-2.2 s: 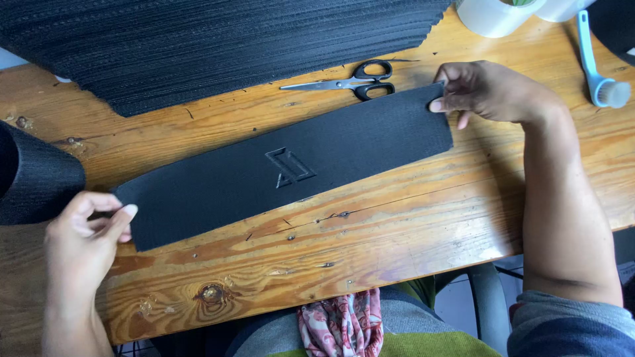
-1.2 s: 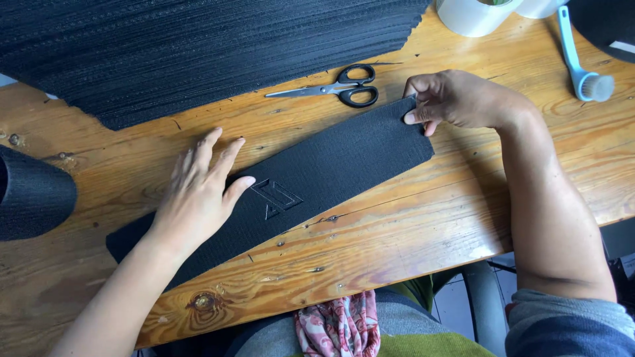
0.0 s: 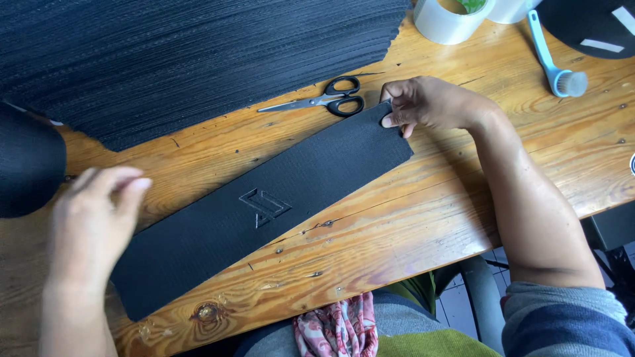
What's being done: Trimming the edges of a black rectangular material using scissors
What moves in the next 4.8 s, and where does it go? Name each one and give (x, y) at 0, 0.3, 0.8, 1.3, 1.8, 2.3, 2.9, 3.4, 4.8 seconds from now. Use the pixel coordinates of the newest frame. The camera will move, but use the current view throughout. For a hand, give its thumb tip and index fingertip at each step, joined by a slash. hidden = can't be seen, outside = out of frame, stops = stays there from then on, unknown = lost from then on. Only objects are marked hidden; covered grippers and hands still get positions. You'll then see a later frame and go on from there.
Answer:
black rectangular strip with embossed logo: (263, 207) (241, 222) (197, 207) (192, 210) (184, 208) (184, 202) (186, 204) (185, 205) (194, 211)
left hand: (143, 183)/(138, 175) (266, 171)/(263, 140) (293, 149)/(285, 150) (290, 150)/(283, 154) (279, 138)/(272, 140) (276, 133)/(275, 143) (283, 139)/(278, 145) (279, 136)/(278, 147) (310, 138)/(300, 147)
right hand: (384, 125)/(397, 117) (358, 137)/(366, 130) (331, 153)/(337, 148) (334, 142)/(335, 140) (340, 172)/(344, 174) (342, 171)/(347, 173) (332, 157)/(342, 165) (329, 155)/(345, 164) (345, 172)/(351, 178)

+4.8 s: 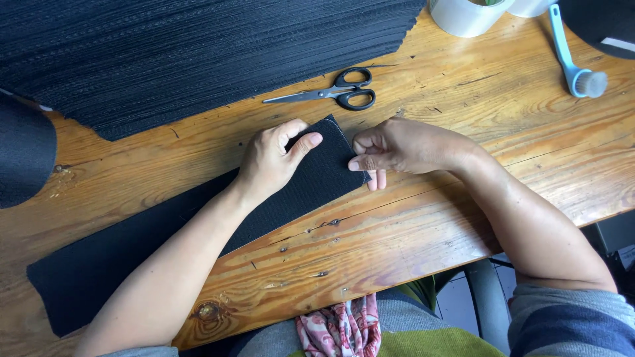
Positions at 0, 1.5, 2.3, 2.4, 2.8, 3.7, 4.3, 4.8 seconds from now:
black rectangular strip with embossed logo: (196, 206) (184, 223) (181, 222) (181, 221) (180, 208) (173, 213) stops
left hand: (320, 132)/(309, 141) (312, 152)/(306, 146) (313, 155)/(298, 148) (311, 154)/(295, 146) (312, 149)/(299, 138) (306, 145)/(286, 143) (299, 133)/(288, 143) (299, 136)/(296, 133)
right hand: (355, 168)/(361, 175) (340, 178)/(372, 180) (350, 187)/(371, 198) (348, 186)/(368, 198) (348, 178)/(360, 188) (349, 166)/(351, 186) (342, 171)/(348, 184) (331, 166)/(351, 181)

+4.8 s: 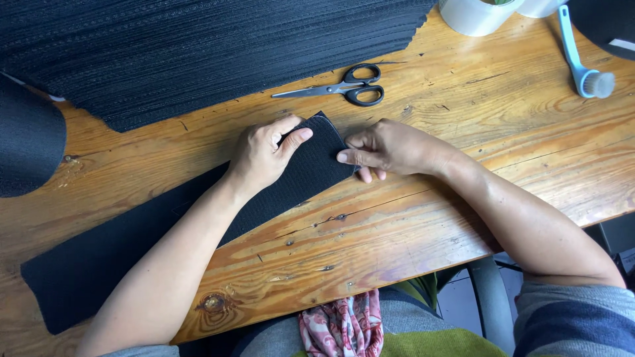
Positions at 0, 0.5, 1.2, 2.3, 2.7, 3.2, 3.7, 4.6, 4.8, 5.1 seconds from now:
black rectangular strip with embossed logo: (186, 202) (186, 202) (184, 204) (181, 205) (182, 208) (223, 252) (215, 253) stops
left hand: (308, 129)/(305, 127) (317, 140)/(301, 134) (319, 145)/(300, 137) (312, 129)/(295, 143) (305, 127)/(293, 136) (300, 141)/(287, 152) (303, 147)/(284, 150) (300, 147)/(284, 145) (296, 142)/(283, 137) (292, 140)/(279, 137)
right hand: (339, 160)/(359, 176) (342, 160)/(366, 174) (334, 145)/(357, 158) (325, 130)/(337, 135) (324, 163)/(343, 170) (326, 171)/(344, 176) (335, 155)/(343, 164) (340, 148)/(351, 157) (355, 104)/(359, 100) (364, 101)/(357, 76)

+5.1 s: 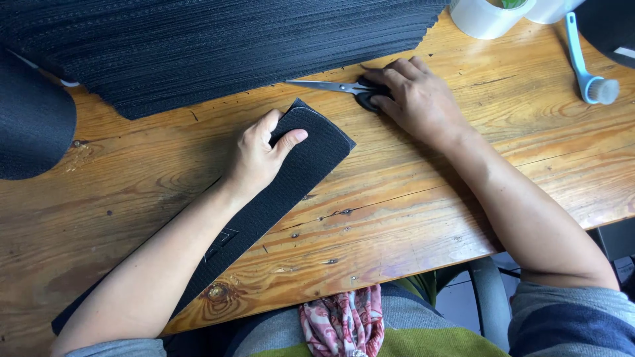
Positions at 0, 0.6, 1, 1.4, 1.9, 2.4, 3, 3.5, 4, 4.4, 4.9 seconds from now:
left hand: (303, 133)/(289, 129) (301, 126)/(283, 127) (287, 119)/(282, 134) (289, 112)/(288, 128) (289, 114)/(290, 111) (291, 113)/(290, 113) (292, 118)/(290, 123) (294, 111)/(278, 137) (294, 116)/(269, 140) (298, 123)/(263, 143) (301, 137)/(297, 130)
right hand: (374, 98)/(369, 73) (347, 125)/(349, 121) (339, 140)/(343, 142) (340, 143)/(342, 143) (341, 142)/(343, 141) (311, 113)/(311, 115) (312, 111)/(311, 107) (344, 96)/(343, 84) (351, 119)/(357, 111) (336, 142)/(343, 141) (337, 140)/(341, 137)

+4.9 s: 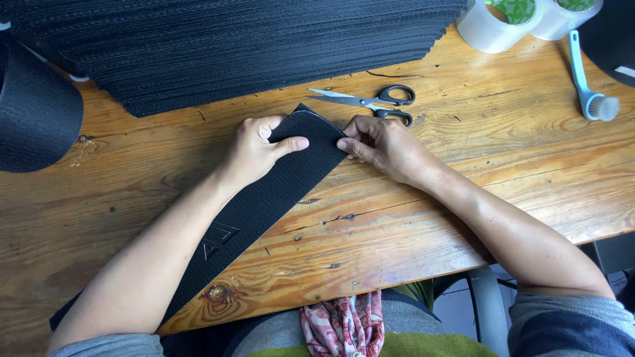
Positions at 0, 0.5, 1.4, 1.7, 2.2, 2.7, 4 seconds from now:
black rectangular strip with embossed logo: (220, 236) (218, 235) (213, 232) (208, 232) (202, 240) (201, 242) (198, 244)
black-handled scissors: (369, 102) (369, 102) (371, 101) (360, 110) (343, 138) (344, 151) (328, 157)
left hand: (307, 140)/(303, 133) (302, 140)/(297, 136) (291, 126)/(289, 118) (280, 130)/(278, 124) (274, 136)/(271, 129) (275, 135)/(272, 126) (271, 132)/(267, 121)
right hand: (342, 144)/(346, 141) (363, 131)/(363, 120) (399, 121)/(399, 105) (369, 146)/(373, 133) (357, 171)/(367, 154) (356, 177)/(372, 166) (336, 176)/(350, 181)

